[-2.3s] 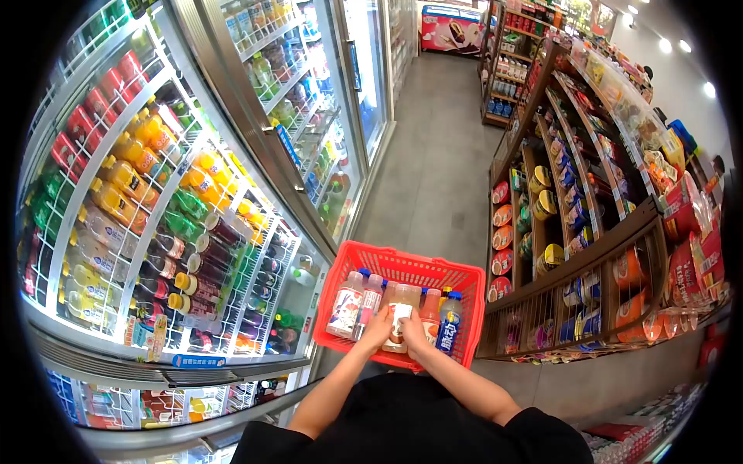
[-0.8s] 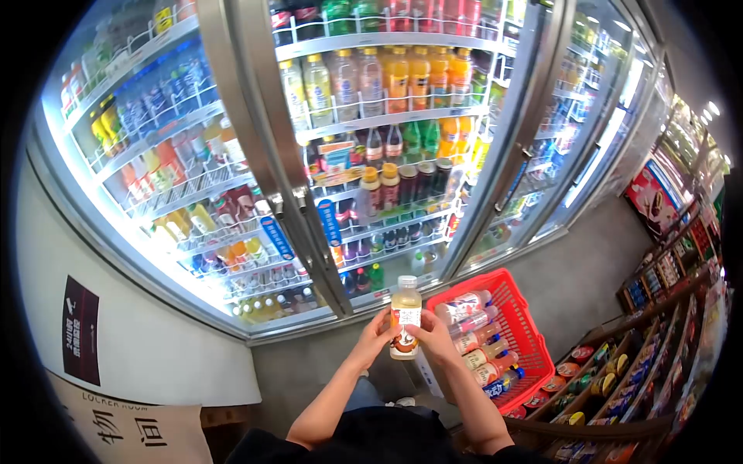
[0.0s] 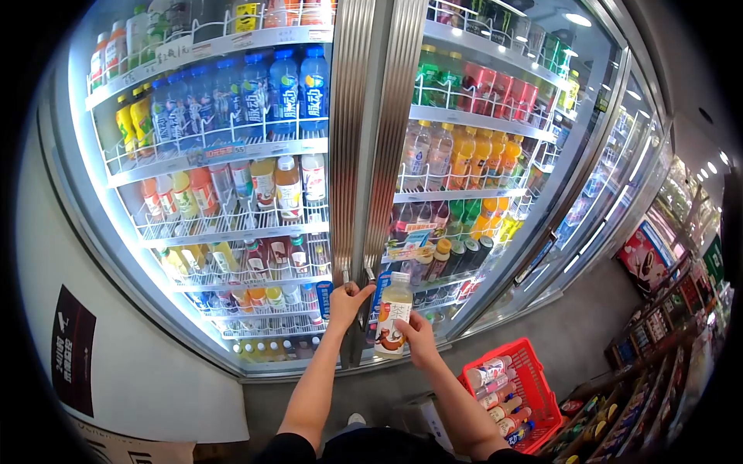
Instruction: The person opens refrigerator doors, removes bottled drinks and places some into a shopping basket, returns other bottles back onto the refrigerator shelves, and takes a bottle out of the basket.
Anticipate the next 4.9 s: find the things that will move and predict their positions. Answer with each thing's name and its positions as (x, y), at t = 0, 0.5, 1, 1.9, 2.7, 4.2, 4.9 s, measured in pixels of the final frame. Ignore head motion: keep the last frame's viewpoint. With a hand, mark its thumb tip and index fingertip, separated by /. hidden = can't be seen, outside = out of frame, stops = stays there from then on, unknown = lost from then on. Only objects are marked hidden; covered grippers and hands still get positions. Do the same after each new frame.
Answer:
pale yellow coconut drink bottle: (394, 316) (395, 324) (402, 358) (372, 463) (311, 454) (229, 435) (249, 363)
glass refrigerator door with steel frame: (232, 195) (231, 205) (213, 247) outside (60, 309) stops
left hand: (373, 287)/(355, 300) (371, 285)/(354, 307) (354, 344)/(355, 368) outside outside/(292, 434) (228, 445)/(208, 418) (245, 374)/(229, 348)
right hand: (396, 322)/(396, 313) (396, 330)/(397, 319) (409, 369)/(409, 352) outside/(374, 458) outside/(312, 444) (231, 444)/(227, 424) (254, 372)/(255, 348)

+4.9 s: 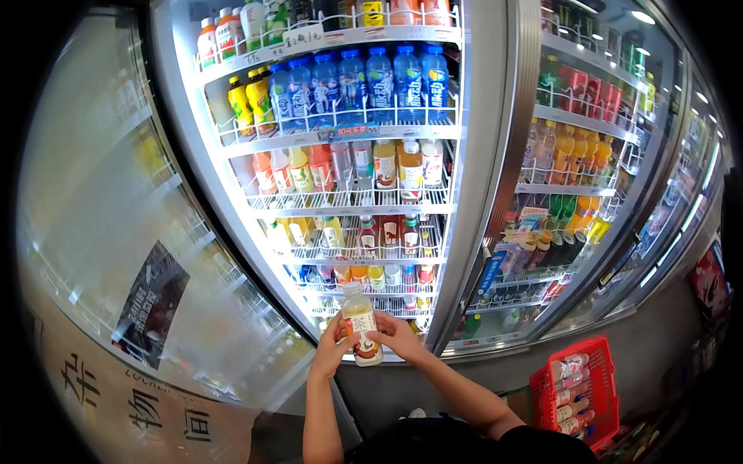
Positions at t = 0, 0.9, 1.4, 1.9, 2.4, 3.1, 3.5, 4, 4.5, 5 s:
pale yellow coconut drink bottle: (362, 327) (387, 239) (380, 169) (383, 168) (385, 169) (388, 173) stops
left hand: (359, 336)/(344, 312) (384, 252)/(370, 231) (378, 181)/(367, 157) (380, 179)/(370, 157) (382, 180)/(373, 165) (376, 250)/(379, 234) (408, 292)/(410, 274) (452, 333)/(458, 321) (451, 407)/(459, 399) (511, 400)/(518, 394)
right hand: (368, 335)/(370, 313) (397, 251)/(400, 232) (391, 181)/(396, 158) (390, 177)/(394, 158) (393, 181)/(395, 163) (408, 255)/(406, 239) (453, 286)/(452, 272) (492, 335)/(497, 321) (496, 405)/(502, 394) (553, 418)/(558, 408)

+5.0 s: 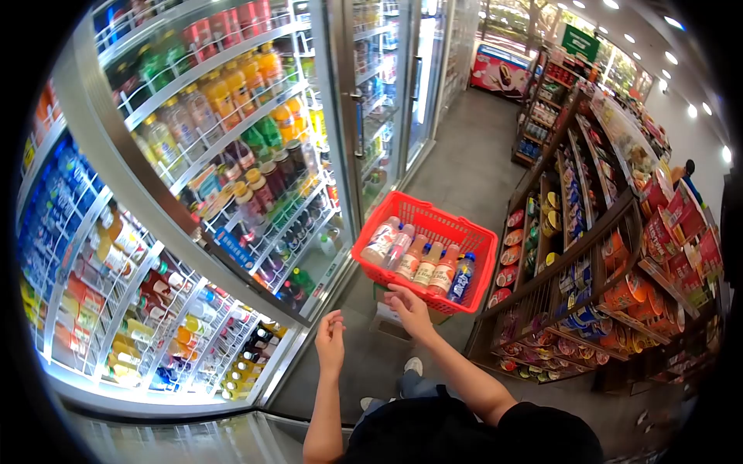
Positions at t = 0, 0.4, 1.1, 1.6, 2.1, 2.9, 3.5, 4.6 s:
cloudy white drink bottle with red and white label: (381, 240) (381, 240) (381, 240) (381, 239) (384, 237) (406, 229) (373, 271) (238, 273)
left hand: (340, 323)/(340, 313) (405, 284)/(405, 275) (376, 242)/(372, 234) (372, 241)/(372, 236) (374, 238)/(372, 233) (401, 227)/(405, 227) (378, 279)/(368, 273) (209, 282)/(192, 281)
right hand: (394, 299)/(391, 287) (455, 266)/(451, 258) (414, 227)/(411, 226) (387, 215)/(395, 221) (392, 209)/(396, 215) (419, 193)/(412, 194) (388, 275)/(376, 264) (241, 285)/(237, 272)

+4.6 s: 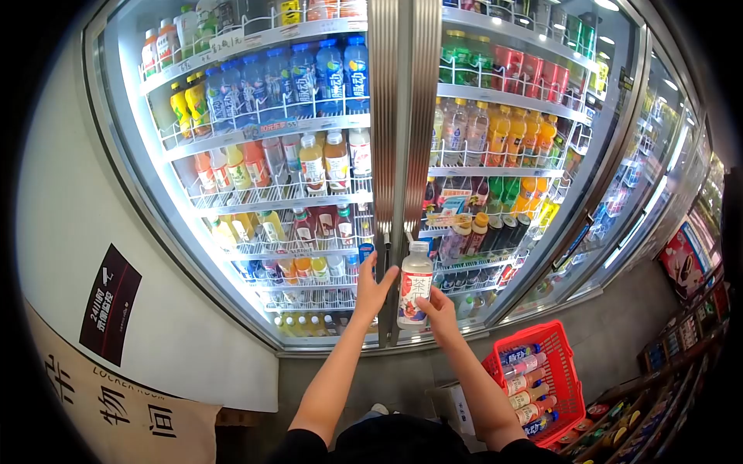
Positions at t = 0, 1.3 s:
glass refrigerator door with steel frame: (269, 188) (271, 216)
cloudy white drink bottle with red and white label: (414, 287) (430, 304)
left hand: (390, 273)/(373, 256) (382, 283)/(387, 309)
right hand: (415, 302)/(417, 287) (435, 318)/(434, 303)

